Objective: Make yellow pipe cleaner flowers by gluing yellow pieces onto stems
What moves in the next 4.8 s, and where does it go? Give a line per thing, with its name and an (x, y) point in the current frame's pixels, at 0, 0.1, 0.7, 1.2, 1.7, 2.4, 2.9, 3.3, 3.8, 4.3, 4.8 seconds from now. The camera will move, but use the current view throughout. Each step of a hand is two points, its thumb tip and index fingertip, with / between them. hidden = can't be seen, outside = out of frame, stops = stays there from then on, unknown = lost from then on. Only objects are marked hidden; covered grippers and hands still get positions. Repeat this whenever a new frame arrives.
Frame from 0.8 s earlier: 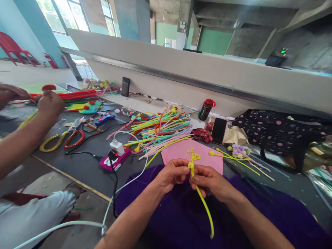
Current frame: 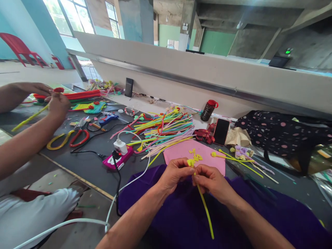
yellow pipe cleaner stem with bud: (202, 198) (202, 198) (198, 203) (195, 201) (184, 199) (187, 201) (182, 202) (180, 201) (174, 200) (176, 197) (178, 193)
left hand: (195, 170)/(191, 171) (195, 169)/(192, 171) (195, 170)/(191, 171) (195, 167)/(191, 169) (200, 173)/(195, 174) (196, 168)/(198, 172) (197, 172)/(199, 181) (198, 174)/(199, 183) (201, 180)/(201, 188) (197, 173)/(199, 179) (189, 163)/(189, 165)
right hand: (193, 178)/(196, 182) (193, 177)/(195, 183) (192, 177)/(192, 182) (194, 181)/(193, 185) (204, 170)/(201, 165) (204, 170)/(202, 167) (205, 177)/(200, 164) (206, 176)/(201, 168) (205, 178)/(202, 178) (212, 166)/(207, 165) (210, 162)/(207, 164)

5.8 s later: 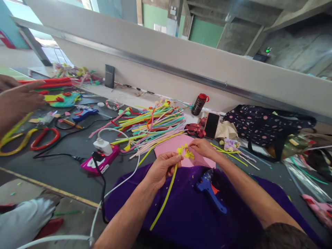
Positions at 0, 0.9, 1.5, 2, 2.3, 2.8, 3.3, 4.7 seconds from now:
yellow pipe cleaner stem with bud: (170, 190) (170, 191) (170, 191) (171, 191) (171, 193) (172, 192) (172, 191) (180, 196)
small yellow pipe cleaner piece: hidden hidden hidden (197, 150) (193, 154) (192, 155) (187, 153) (192, 158)
left hand: (181, 157)/(182, 161) (181, 156)/(182, 160) (183, 157)/(182, 162) (184, 158)/(183, 163) (185, 158)/(184, 163) (184, 157)/(184, 162) (183, 157)/(185, 160) (189, 163)/(187, 167)
right hand: (192, 146)/(189, 147) (194, 148)/(193, 148) (195, 149)/(193, 147) (198, 150)/(197, 149) (194, 153)/(194, 153) (198, 154)/(194, 154) (190, 157)/(189, 158) (195, 159)/(192, 163)

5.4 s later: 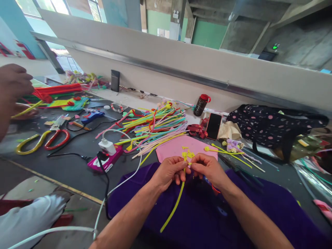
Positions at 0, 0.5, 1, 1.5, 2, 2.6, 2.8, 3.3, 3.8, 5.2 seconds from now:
left hand: (189, 162)/(188, 168) (190, 166)/(187, 169) (189, 163)/(188, 168) (189, 167)/(187, 168) (189, 168)/(186, 169) (191, 171)/(188, 172) (191, 170)/(188, 171) (190, 168)/(187, 169) (190, 170)/(188, 170) (188, 165)/(189, 165)

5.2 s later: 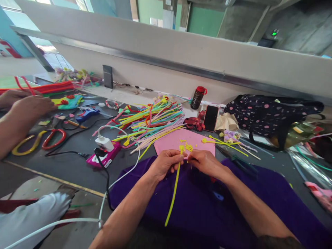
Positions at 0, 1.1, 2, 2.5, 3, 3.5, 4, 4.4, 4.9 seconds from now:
yellow pipe cleaner stem with bud: (175, 187) (171, 194) (178, 186) (177, 188) stops
blue hot glue gun: (212, 185) (212, 185) (207, 171) (217, 175) (217, 168) (213, 173) stops
right hand: (192, 161)/(189, 163) (190, 159)/(190, 161) (208, 172)/(208, 172) (218, 182)/(216, 177) (218, 181)/(206, 170) (212, 186)/(202, 180) (210, 187)/(204, 187) stops

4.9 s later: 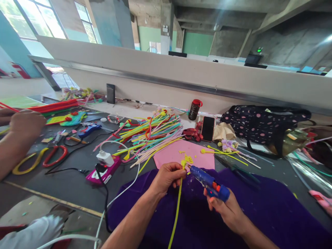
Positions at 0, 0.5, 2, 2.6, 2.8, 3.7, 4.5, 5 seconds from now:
yellow pipe cleaner stem with bud: (178, 204) (178, 205) (176, 201) (167, 200) (166, 202) (165, 205) (166, 203) (165, 201)
blue hot glue gun: (210, 185) (210, 188) (203, 177) stops
left hand: (187, 171)/(185, 174) (186, 170)/(184, 173) (181, 165)/(181, 171) (185, 171)/(186, 176) (186, 172)/(187, 178) (186, 173)/(188, 179) (188, 174)/(188, 179) (185, 171)/(186, 177)
right hand: (210, 198)/(205, 199) (212, 204)/(208, 203) (192, 157)/(190, 159) (194, 164)/(192, 163) (194, 165)/(191, 166) (193, 170)/(190, 172) (192, 171)/(190, 174) (193, 168)/(186, 169)

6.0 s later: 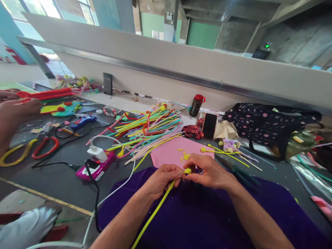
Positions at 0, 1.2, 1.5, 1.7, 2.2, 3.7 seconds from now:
yellow pipe cleaner stem with bud: (158, 207) (173, 206) (158, 205) (158, 207) (161, 203) outside
left hand: (183, 172)/(184, 179) (182, 174)/(178, 175) (186, 176)/(180, 177) (185, 175)/(183, 177) (183, 174)/(182, 175) outside
right hand: (188, 178)/(185, 172) (184, 170)/(180, 159) (181, 174)/(179, 165) (181, 172)/(179, 166) (181, 171)/(179, 159) outside

